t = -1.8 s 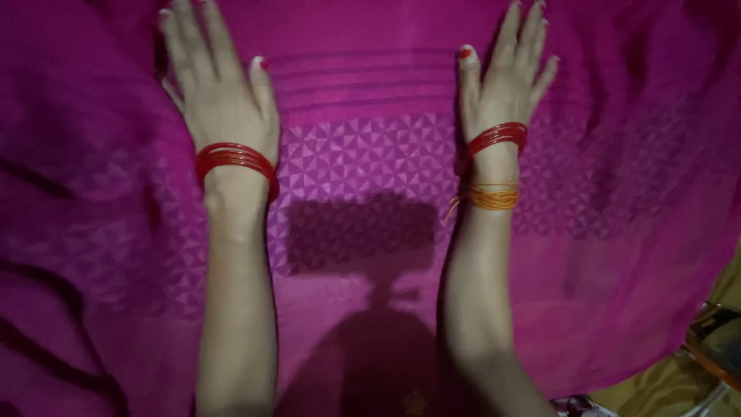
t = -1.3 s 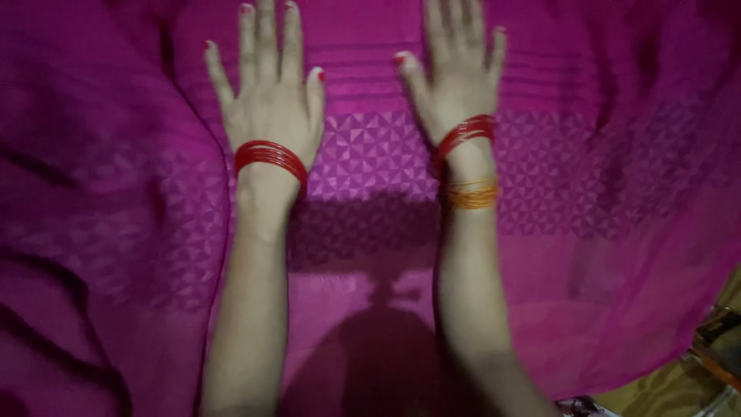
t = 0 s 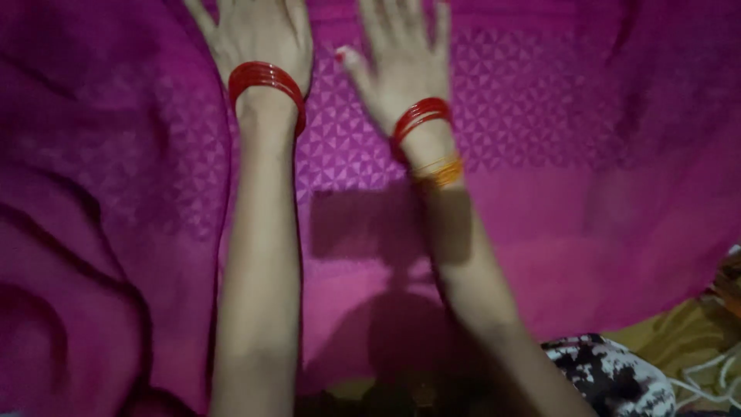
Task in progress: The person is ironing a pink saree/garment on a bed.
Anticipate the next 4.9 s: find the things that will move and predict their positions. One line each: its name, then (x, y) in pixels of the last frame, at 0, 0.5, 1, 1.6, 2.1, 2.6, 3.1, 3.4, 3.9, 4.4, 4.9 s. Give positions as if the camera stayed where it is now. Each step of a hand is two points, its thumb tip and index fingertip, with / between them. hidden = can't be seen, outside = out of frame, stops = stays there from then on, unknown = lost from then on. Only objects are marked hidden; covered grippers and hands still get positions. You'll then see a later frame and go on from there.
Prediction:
orange and white electric iron: (731, 284) (731, 284) (731, 284) (731, 284) (731, 284) (731, 284) (731, 284) (731, 284) (731, 284) (731, 284) (698, 311)
right hand: (342, 49)/outside (413, 165)/(440, 106) (409, 224)/(440, 166) (359, 336)/(372, 286) (451, 317)/(486, 280) (390, 367)/(405, 324) (463, 312)/(500, 282) (498, 307)/(541, 283) outside outside (690, 324)/(691, 318)

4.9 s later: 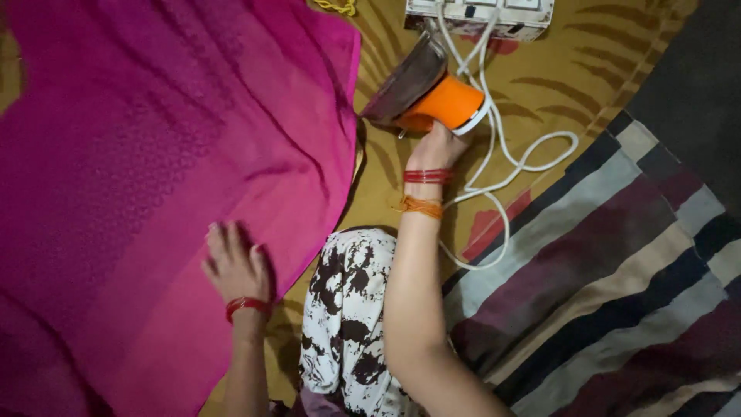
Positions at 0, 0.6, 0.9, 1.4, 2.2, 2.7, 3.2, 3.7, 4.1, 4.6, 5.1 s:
orange and white electric iron: (426, 93) (184, 198) (211, 238) (189, 238) (187, 272) (197, 298) (154, 282) (177, 319) (160, 293) (159, 331) (161, 348)
left hand: (258, 245)/(232, 220) (211, 265)/(177, 249) (179, 304)/(145, 293) (169, 321)/(136, 310) (166, 335)/(126, 329) (174, 338)/(128, 331) (174, 334)/(128, 328) (181, 332)/(136, 326) (199, 350)/(141, 333) (204, 345)/(143, 327) (166, 356)/(106, 343)
right hand: (442, 107)/(448, 98) (186, 177)/(190, 176) (186, 233)/(188, 226) (155, 247)/(174, 213) (157, 290)/(173, 251) (175, 319)/(188, 281) (115, 306)/(129, 267) (155, 342)/(167, 301) (121, 312)/(137, 278) (131, 356)/(148, 312) (136, 374)/(151, 331)

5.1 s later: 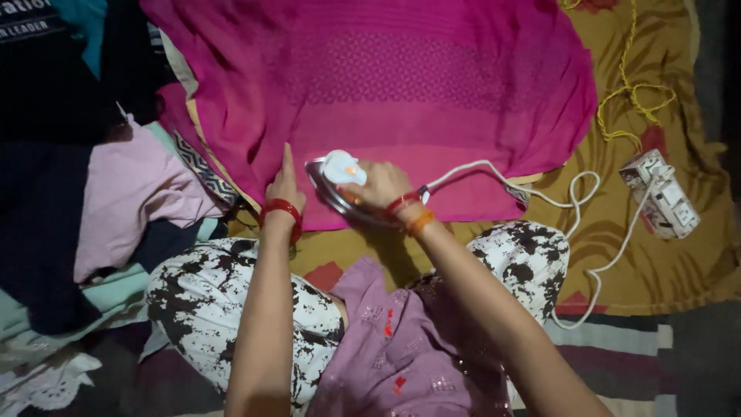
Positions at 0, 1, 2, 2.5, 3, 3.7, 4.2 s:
orange and white electric iron: (353, 189) (349, 197) (364, 169) (372, 104) (407, 104) (446, 116) (466, 81)
left hand: (294, 193)/(283, 144) (295, 187)/(288, 143) (329, 153)/(318, 124) (334, 152)/(319, 121) stops
right hand: (339, 186)/(355, 174) (333, 199)/(354, 183) (362, 160)/(386, 156) (368, 92)/(391, 93) (406, 89)/(429, 94) (449, 101)/(469, 106) (469, 53)/(486, 59)

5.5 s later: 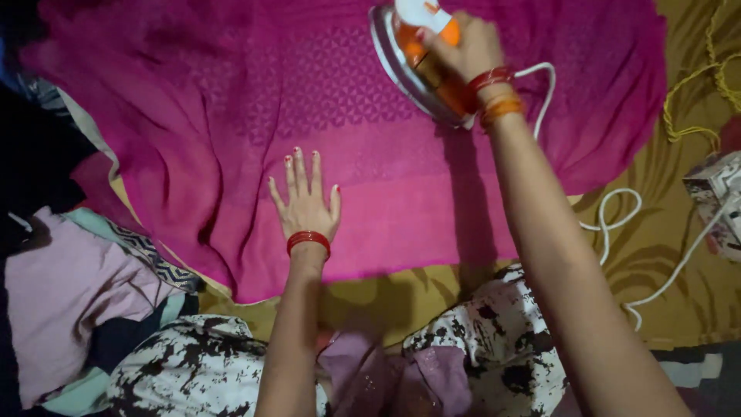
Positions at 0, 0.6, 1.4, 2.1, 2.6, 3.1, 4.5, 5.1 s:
orange and white electric iron: (426, 58) (422, 11) (358, 25) (334, 61) (332, 33) (337, 73) (389, 52) (435, 183)
left hand: (335, 187)/(313, 151) (337, 187)/(315, 152) (339, 187)/(316, 151) (342, 188)/(322, 153) (345, 187)/(324, 152) (343, 186)/(322, 151) (346, 182)/(323, 146) (332, 198)/(305, 163)
right hand: (423, 30)/(444, 23) outside outside (321, 38)/(355, 35) outside (324, 48)/(356, 41) (383, 28)/(408, 24) (436, 176)/(454, 164)

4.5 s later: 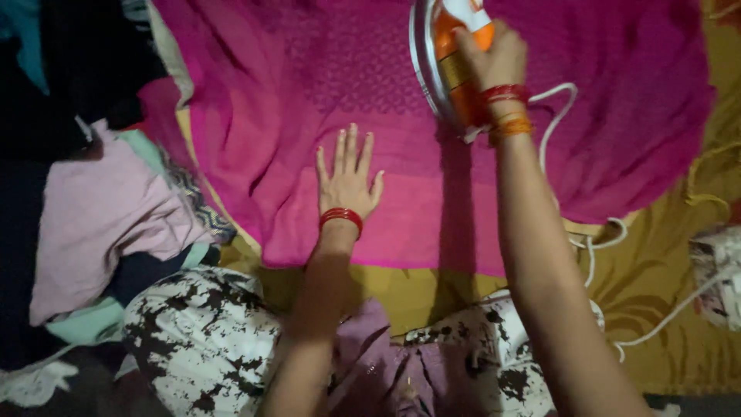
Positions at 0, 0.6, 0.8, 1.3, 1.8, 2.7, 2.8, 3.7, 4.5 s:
orange and white electric iron: (454, 58) (467, 194) (448, 206) (419, 135) (393, 212) (382, 194) (388, 181) (423, 185) (476, 177)
left hand: (379, 172)/(367, 132) (362, 185)/(345, 144) (362, 183)/(345, 141) (357, 193)/(342, 149) (348, 206)/(337, 160) (401, 201)/(363, 154) (397, 188)/(369, 143) (440, 180)/(421, 160) (484, 182)/(480, 159)
right hand: (457, 33)/(480, 36) (471, 188)/(488, 181) (454, 209)/(471, 191) (419, 124)/(439, 122) (392, 209)/(401, 184) (458, 205)/(463, 207) (490, 214)/(493, 216) (491, 206)/(500, 194) (516, 185)/(530, 168)

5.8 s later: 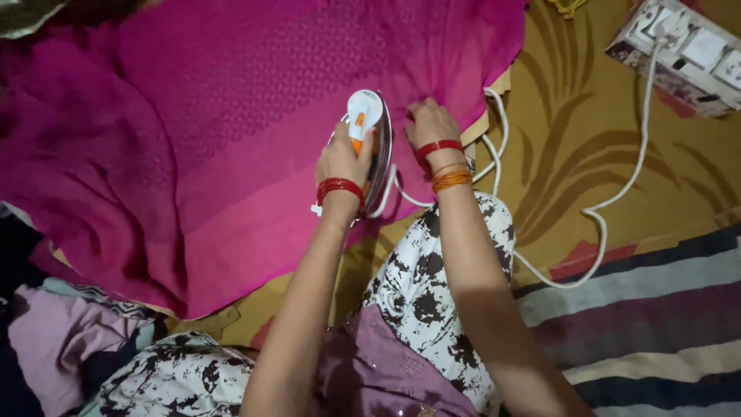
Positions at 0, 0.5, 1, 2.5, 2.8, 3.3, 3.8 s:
orange and white electric iron: (361, 148) (369, 196) (386, 165) (338, 187) (328, 166) (320, 206) (296, 199)
left hand: (370, 131)/(348, 134) (389, 188)/(367, 172) (409, 160)/(387, 140) (337, 168)/(324, 168) (327, 147)/(314, 151) (318, 193)/(303, 190) (294, 179)/(281, 181)
right hand: (407, 128)/(410, 112) (432, 127)/(435, 113) (438, 120)/(435, 110) (382, 154)/(375, 133) (384, 157)/(374, 128) (364, 179)/(352, 145) (357, 198)/(340, 147)

